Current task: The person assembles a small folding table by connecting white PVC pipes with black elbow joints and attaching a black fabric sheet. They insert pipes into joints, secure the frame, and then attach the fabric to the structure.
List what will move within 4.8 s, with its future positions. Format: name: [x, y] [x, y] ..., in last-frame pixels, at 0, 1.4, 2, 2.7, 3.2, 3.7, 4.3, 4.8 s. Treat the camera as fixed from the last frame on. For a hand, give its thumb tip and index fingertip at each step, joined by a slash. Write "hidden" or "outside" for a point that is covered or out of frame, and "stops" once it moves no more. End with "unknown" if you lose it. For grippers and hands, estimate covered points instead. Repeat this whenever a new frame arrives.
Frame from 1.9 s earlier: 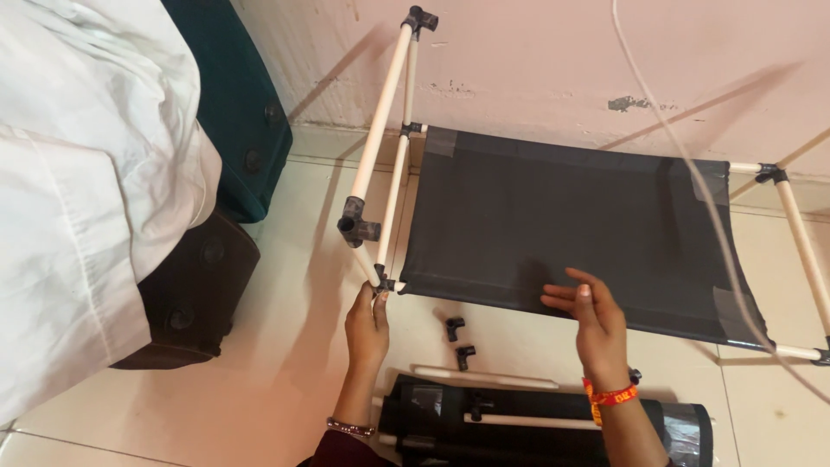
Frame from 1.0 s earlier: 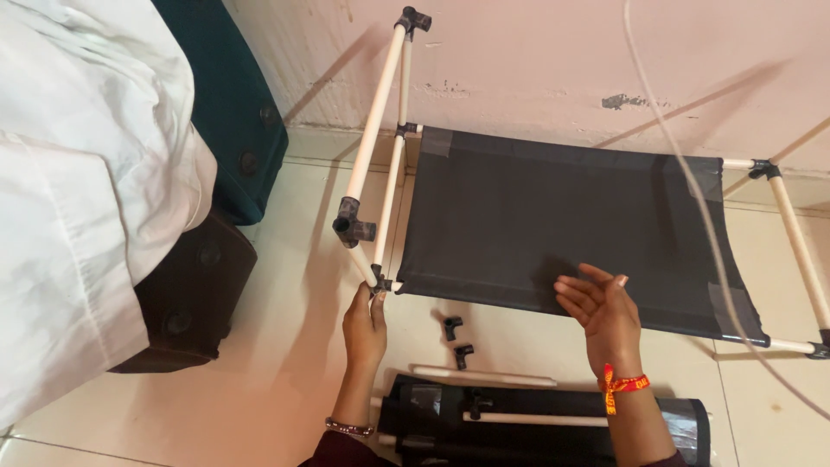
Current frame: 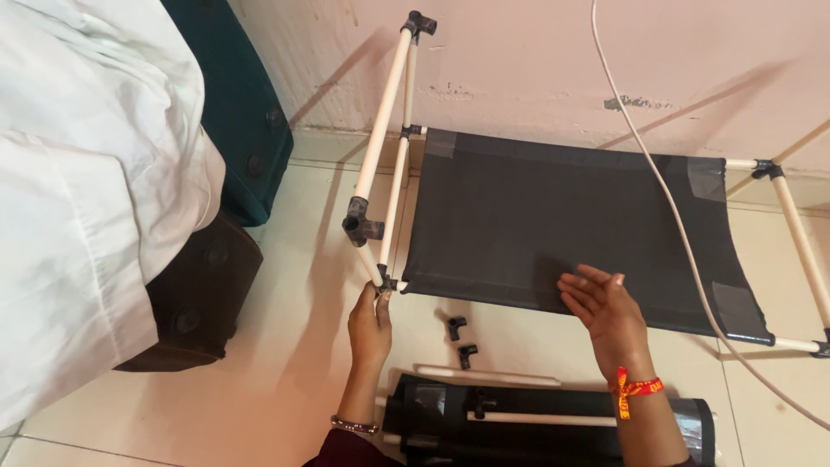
left hand: [386, 292]/[384, 284] [388, 293]/[383, 281] [387, 293]/[384, 289] [389, 296]/[385, 292] [387, 294]/[383, 284] [390, 296]/[386, 282] [392, 296]/[381, 273] [395, 293]/[369, 270]
right hand: [623, 273]/[581, 269] [519, 304]/[519, 282] [564, 311]/[551, 278] outside/[790, 286] [746, 308]/[749, 308] [752, 324]/[767, 305] [694, 346]/[691, 297] [662, 333]/[639, 293]

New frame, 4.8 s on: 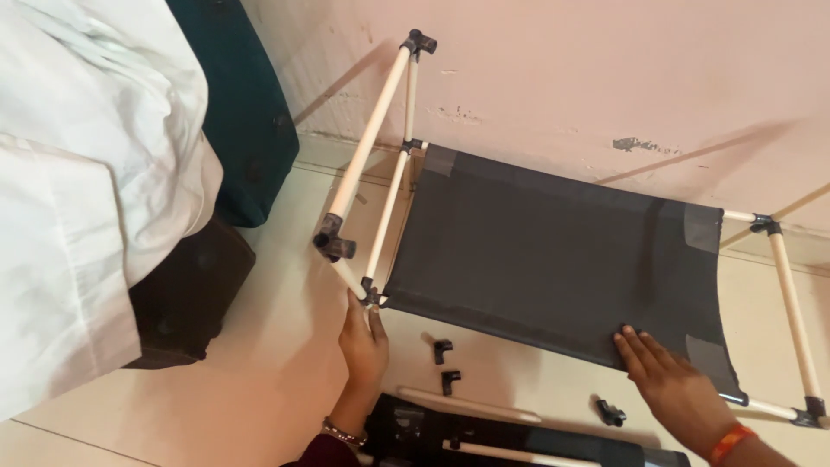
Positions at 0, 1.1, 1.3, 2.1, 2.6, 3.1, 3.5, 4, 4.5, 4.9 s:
short white pipe: [468, 405] hidden hidden [475, 409] [518, 382] [516, 360] [505, 383] [497, 373] [491, 369] [491, 369]
black plastic pipe connector: [458, 437] [458, 437] [458, 437] [458, 437] [458, 437] [458, 437] [458, 437] [458, 437] [517, 453] [511, 445]
left hand: [375, 308]/[351, 283] [375, 315]/[350, 293] [378, 315]/[356, 299] [383, 319]/[368, 319] [456, 388]/[449, 359] [471, 401]/[481, 372] [455, 397]/[464, 381] [473, 413]/[474, 402] [498, 464]/[493, 441] [494, 455]/[487, 429]
right hand: [637, 375]/[617, 332] [446, 424]/[450, 407] [463, 430]/[471, 404] [477, 424]/[486, 407] [512, 396]/[505, 379] [740, 374]/[729, 348] outside/[634, 450] outside/[611, 437] outside/[619, 442] [624, 455]/[625, 430]

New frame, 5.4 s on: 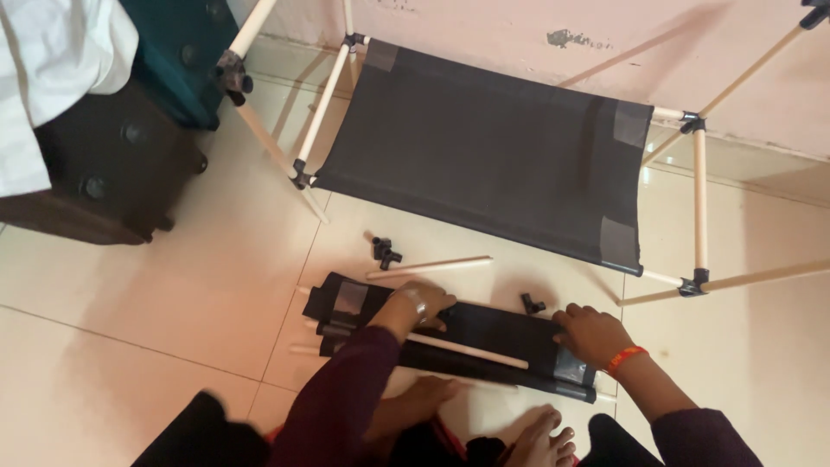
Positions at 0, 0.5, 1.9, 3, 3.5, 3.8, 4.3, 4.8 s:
black fabric shelf panel with two white rods: [456, 331] [456, 331] [456, 331] [454, 334] [464, 315] [463, 328] [460, 285] [500, 189]
short white pipe: [460, 349] [460, 349] [444, 341] [444, 294] stops
black plastic pipe connector: [447, 323] [460, 320] hidden [462, 282] stops
left hand: [442, 328]/[444, 307] [451, 345]/[461, 300] [455, 358]/[482, 341] [417, 362]/[428, 346] [425, 365]/[430, 349] [419, 372]/[426, 363] [405, 339]/[414, 334] [472, 234]/[476, 230]
right hand: [558, 339]/[560, 323] [540, 347]/[539, 328] [502, 358]/[509, 344] [503, 370]/[497, 347] [505, 333]/[519, 302] [510, 321]/[522, 300] [538, 267]/[556, 256] [557, 145]/[588, 147]

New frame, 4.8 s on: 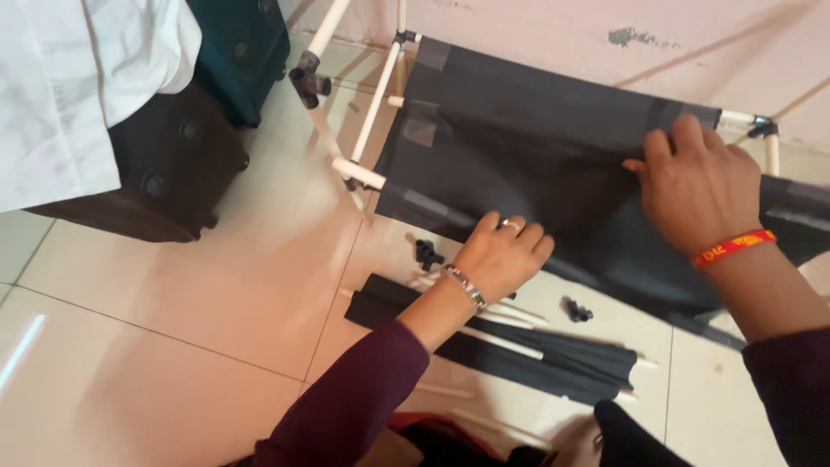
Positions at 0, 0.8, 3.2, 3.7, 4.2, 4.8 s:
black fabric shelf panel with two white rods: [577, 214] [568, 158] [558, 193] [587, 185] [665, 172] [664, 173]
white pipe rack frame with black shelf: [555, 140] [555, 140] [555, 140] [555, 140] [559, 154] [564, 171]
left hand: [531, 251]/[535, 247] [507, 218]/[524, 206] [714, 302]/[731, 295] [803, 300]/[796, 296] outside outside
right hand: [630, 162]/[665, 166] [647, 84]/[649, 75] unknown

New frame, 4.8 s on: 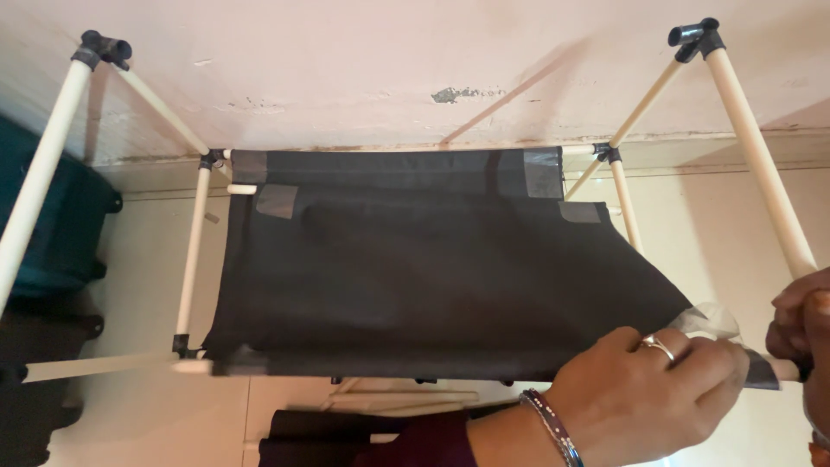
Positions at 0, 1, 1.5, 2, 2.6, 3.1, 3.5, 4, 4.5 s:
black fabric shelf panel with two white rods: [447, 288] [446, 302] [425, 301] [410, 295] [409, 293] [422, 259] [402, 236] stops
left hand: [714, 372]/[710, 359] [729, 365]/[714, 356] [614, 384]/[610, 316] [550, 227]/[545, 216] [555, 220]/[566, 206] [570, 91]/[544, 99] [598, 78]/[573, 80] [593, 69]/[566, 74] [598, 69]/[572, 74]
right hand: [827, 290]/[787, 302] [814, 296]/[786, 318] [800, 304]/[758, 317] [779, 308]/[742, 323] [769, 317]/[736, 331] [640, 111]/[692, 2] [632, 109]/[641, 36] [643, 114]/[631, 46] [648, 116]/[634, 53]

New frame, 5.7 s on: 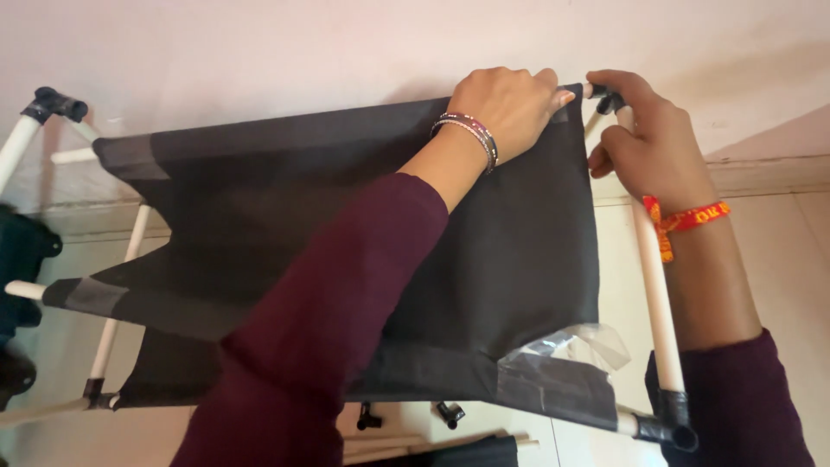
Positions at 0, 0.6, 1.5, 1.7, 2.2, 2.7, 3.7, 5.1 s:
black fabric shelf panel with two white rods: [376, 253] [390, 245] [390, 245] [363, 245] [293, 269] [255, 283] [233, 315] [99, 367]
white pipe rack frame with black shelf: [340, 298] [373, 295] [349, 290] [337, 290] [285, 314] [286, 305] [290, 310] [281, 307]
left hand: [565, 94]/[535, 97] [264, 147]/[242, 100] outside outside outside outside outside/[13, 370] outside/[3, 379]

